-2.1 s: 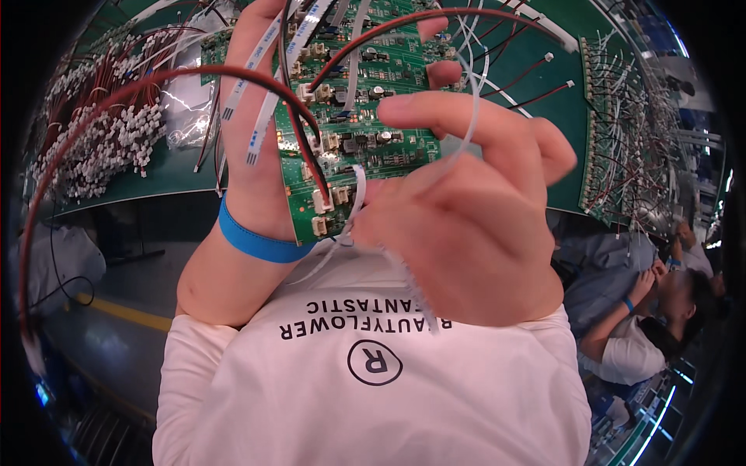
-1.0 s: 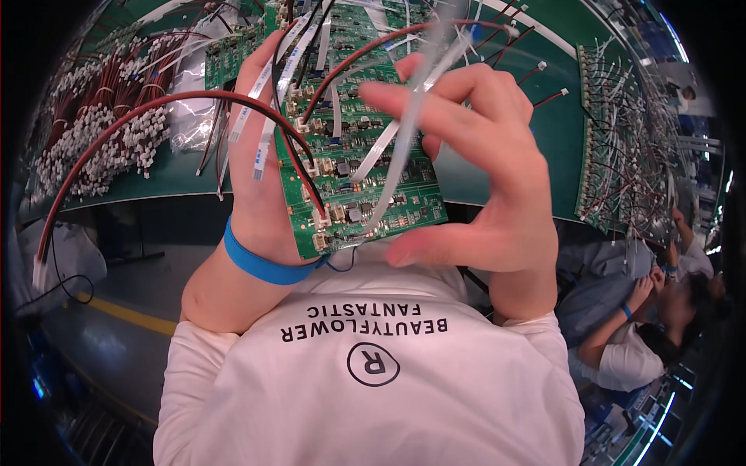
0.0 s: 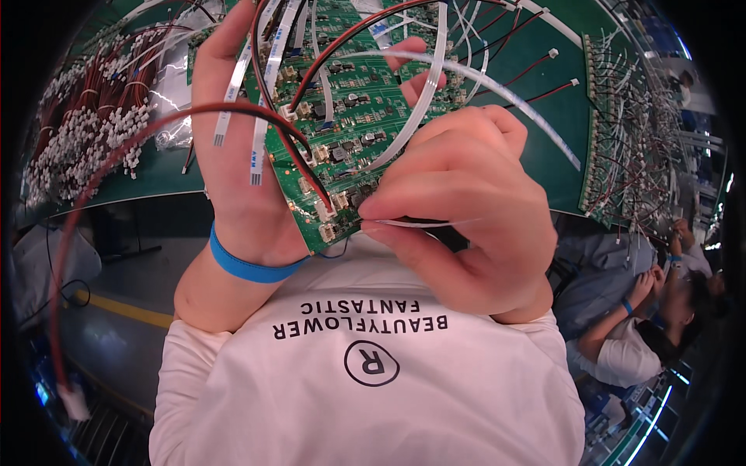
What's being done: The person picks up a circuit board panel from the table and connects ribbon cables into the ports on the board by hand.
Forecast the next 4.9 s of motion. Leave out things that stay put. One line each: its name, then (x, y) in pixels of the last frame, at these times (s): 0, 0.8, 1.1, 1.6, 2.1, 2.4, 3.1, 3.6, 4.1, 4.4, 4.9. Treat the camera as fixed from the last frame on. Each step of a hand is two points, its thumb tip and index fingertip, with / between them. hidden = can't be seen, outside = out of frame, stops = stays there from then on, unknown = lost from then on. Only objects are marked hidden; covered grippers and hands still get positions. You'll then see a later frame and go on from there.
green circuit board panel: (344, 99) (360, 98) (360, 100) (343, 83) (346, 80) (353, 91) (358, 100) (358, 98) (383, 96) (378, 95) (383, 107)
white ribbon cable: (431, 224) (424, 271) (424, 334) (533, 132) (517, 194) (552, 233) (495, 278) (489, 273) (486, 180) (503, 216) (425, 268)
white ribbon cable: (429, 87) (458, 97) (462, 114) (433, 81) (438, 75) (458, 87) (486, 193) (481, 200) (505, 173) (503, 164) (433, 273)
left hand: (234, 32)/(380, 7) (289, 20)/(402, 22) (265, 65)/(402, 13) (246, 12)/(380, 2) (208, 83)/(358, 3) (263, 23)/(391, 15) (261, 81)/(327, 32) (291, 24)/(381, 26) (321, 38)/(372, 11) (317, 55)/(363, 8) (322, 73)/outside
right hand: (392, 225)/(387, 210) (388, 207)/(388, 203) (394, 238)/(379, 224) (453, 198)/(469, 177) (446, 245)/(458, 191) (431, 234)/(438, 202) (386, 225)/(390, 197) (388, 222)/(385, 198) (396, 199)/(395, 167) (384, 184)/(389, 175) (401, 203)/(391, 192)

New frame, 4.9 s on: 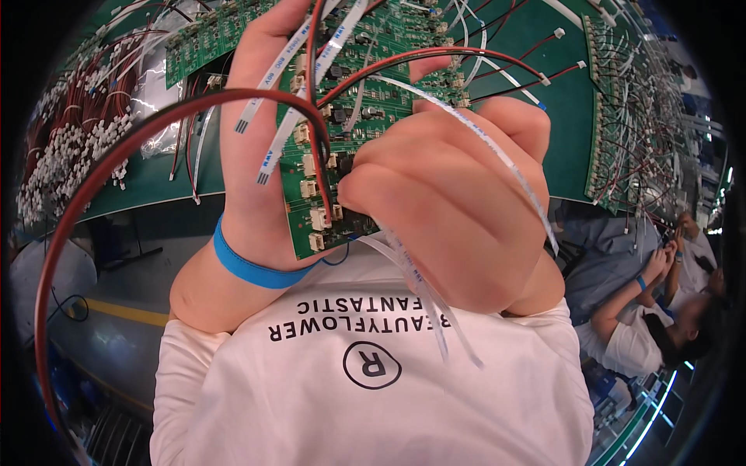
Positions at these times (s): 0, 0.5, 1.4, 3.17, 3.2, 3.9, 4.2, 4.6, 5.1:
green circuit board panel: (356, 99) (361, 98) (333, 93) (362, 102) (364, 102) (363, 109) (351, 108) (347, 112) (340, 103)
white ribbon cable: (414, 285) (454, 290) (425, 244) (483, 279) (483, 280) (475, 286) (408, 253) (445, 310) (416, 315)
white ribbon cable: (425, 285) (463, 240) (479, 174) (487, 245) (484, 243) (458, 264) (450, 282) (439, 306) (423, 311)
left hand: (262, 72)/outside (319, 95)/outside (371, 3)/outside (259, 67)/(313, 4) (262, 65)/(314, 4) (198, 99)/(316, 9) (207, 92)/(315, 3) (279, 69)/(329, 3) (263, 21)/(356, 0)
right hand: (388, 205)/(374, 197) (380, 204)/(380, 191) (397, 213)/(395, 189) (389, 184)/(382, 167) (387, 180)/(382, 166) (385, 188)/(383, 176) (374, 188)/(367, 175) (374, 196)/(368, 186) (372, 199)/(360, 188)

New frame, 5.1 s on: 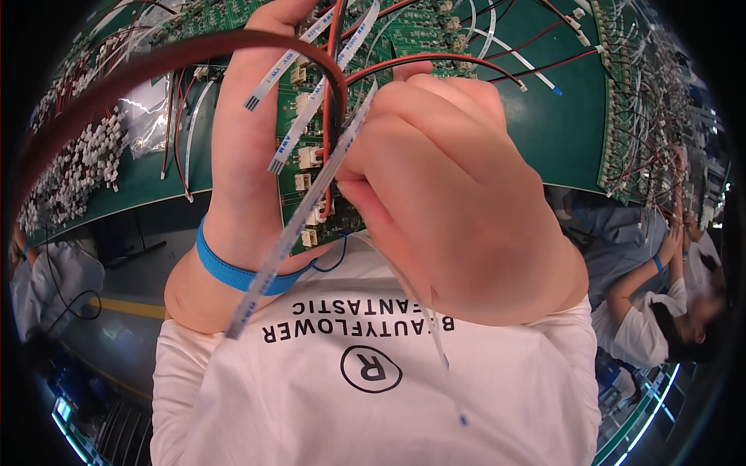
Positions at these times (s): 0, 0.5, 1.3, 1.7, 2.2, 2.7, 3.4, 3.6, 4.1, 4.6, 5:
green circuit board panel: (338, 87) (346, 81) (390, 28) (386, 25) (368, 20) outside (295, 3) (360, 7) outside outside outside
white ribbon cable: (425, 320) (410, 304) (495, 235) (386, 236) (312, 238) (364, 263) (275, 231) (350, 317) (496, 315) (506, 351) (365, 305)
white ribbon cable: (434, 320) (418, 298) hidden hidden hidden hidden hidden hidden hidden hidden (292, 232)
white ribbon cable: hidden hidden hidden hidden hidden hidden hidden hidden (529, 182) (591, 107) (649, 125)
left hand: (247, 1)/outside (341, 40)/outside (321, 36)/outside (307, 18)/outside (270, 19)/outside (308, 82)/outside (174, 95)/(241, 50) (239, 59)/(271, 1) outside outside outside
right hand: (376, 193)/(363, 183) (374, 193)/(358, 178) (374, 154)/(379, 122) (369, 136)/(392, 127) (369, 149)/(386, 135) (392, 157)/(412, 137) (414, 148)/(437, 150) (408, 157)/(436, 159) (406, 175)/(435, 150) (416, 136)/(427, 115) (553, 112)/(552, 92)

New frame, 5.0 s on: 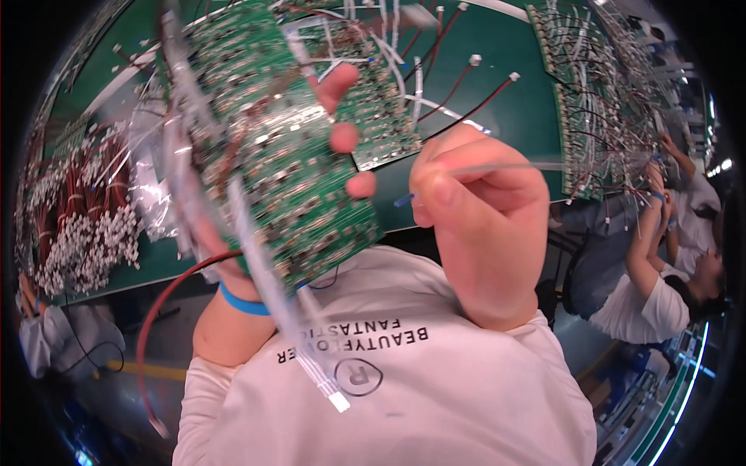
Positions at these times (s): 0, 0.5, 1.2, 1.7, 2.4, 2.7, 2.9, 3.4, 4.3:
green circuit board panel: (274, 134) (297, 116) (318, 145) (317, 170) (317, 175) (320, 173) (317, 173) (308, 188) hidden
white ribbon cable: (332, 344) (339, 370) (263, 400) (400, 375) (433, 380) (424, 371) (399, 359) (424, 313) hidden
white ribbon cable: (280, 303) (290, 330) (308, 369) (359, 167) (389, 179) (392, 182) (356, 193) (329, 243) hidden
white ribbon cable: (525, 165) (537, 149) (514, 159) (480, 189) (426, 236) (396, 280) (415, 288) (433, 222) (398, 143)
white ribbon cable: hidden hidden hidden (403, 264) (409, 238) (413, 249) (384, 257) hidden hidden
left hand: (177, 124)/(292, 48) (210, 175)/(395, 114) (201, 144)/(337, 92) (225, 114)/(319, 84) (198, 194)/(245, 155) (229, 236)/(241, 194) (239, 240)/(249, 190) (287, 226)/(269, 147) unknown
right hand: (426, 195)/(424, 179) (459, 137)/(455, 136) (438, 150)/(442, 131) (364, 224)/(358, 208) (349, 230)/(337, 223) (337, 246)/(333, 225) (337, 243)/(333, 226) (344, 226)/(325, 222) (349, 235)/(345, 219)

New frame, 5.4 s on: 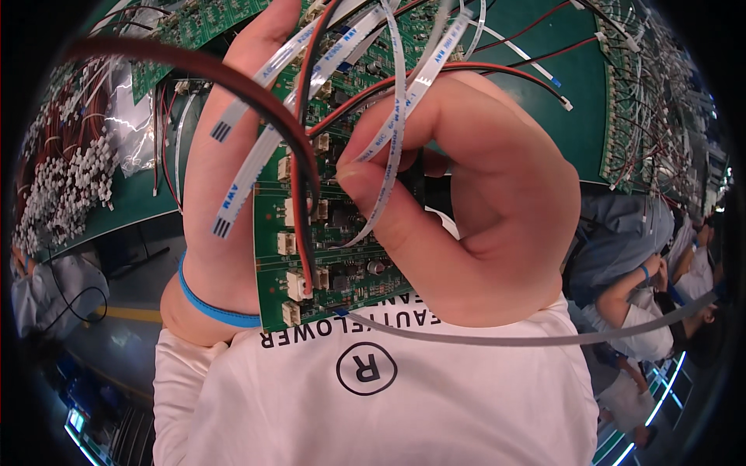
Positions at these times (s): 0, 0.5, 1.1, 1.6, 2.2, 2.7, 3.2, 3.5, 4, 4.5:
green circuit board panel: hidden hidden (331, 100) (345, 98) (358, 102) (365, 113) (335, 105) (334, 111) (324, 111) (315, 102)
white ribbon cable: hidden hidden (498, 254) (441, 379) (372, 388) (431, 381) (497, 367) (374, 396) (456, 392) (508, 332)
white ribbon cable: hidden hidden (356, 99) (391, 105) (400, 103) (367, 98) (374, 93) (465, 93) (406, 88) (425, 81)
white ribbon cable: (422, 82) (417, 76) (390, 66) (495, 105) (504, 158) (430, 65) (451, 72) (418, 96) (458, 75) (456, 90)
white ribbon cable: hidden hidden hidden hidden hidden hidden (548, 79) (529, 68) (500, 54) (458, 23)
right hand: (366, 181)/(363, 172) (374, 182)/(357, 170) (362, 172)/(348, 166) (413, 160)/(402, 112) (447, 124)/(421, 89) (455, 59)/(426, 8) (419, 177)/(381, 142) (446, 197)/(398, 188) (358, 136)/(351, 110) (351, 135)/(350, 105)

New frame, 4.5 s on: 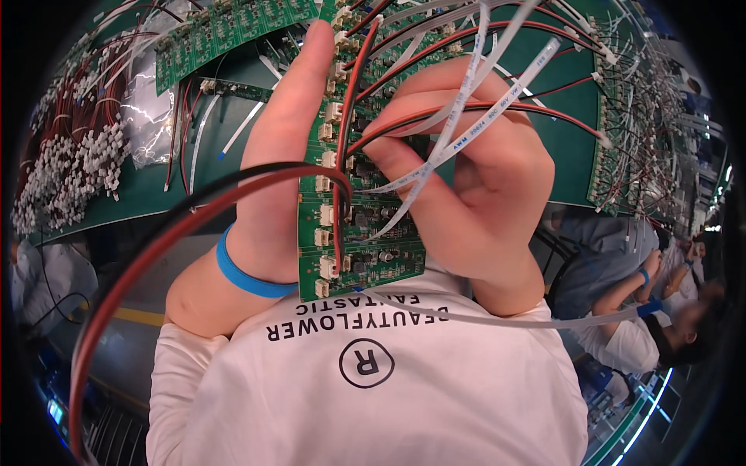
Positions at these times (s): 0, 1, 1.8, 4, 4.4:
green circuit board panel: (361, 122) (382, 121) (326, 89) (343, 124) (352, 129)
white ribbon cable: (513, 320) (493, 210) (373, 328) (398, 282) (467, 302)
white ribbon cable: (455, 116) (430, 119) (290, 65) (366, 134) (393, 136)
white ribbon cable: (478, 126) (491, 141) (276, 56) (339, 86) (414, 115)
white ribbon cable: (484, 70) (536, 109) (517, 92) (364, 87) (428, 97)
left hand: (280, 40)/(400, 25) (263, 54)/(382, 31) (258, 27)/(376, 24) (198, 132)/(302, 87) (252, 64)/(373, 66)
right hand: (385, 154)/(390, 129) (387, 164)/(405, 141) (479, 109)/(468, 88) (393, 161)/(353, 116) (396, 168)/(364, 150)

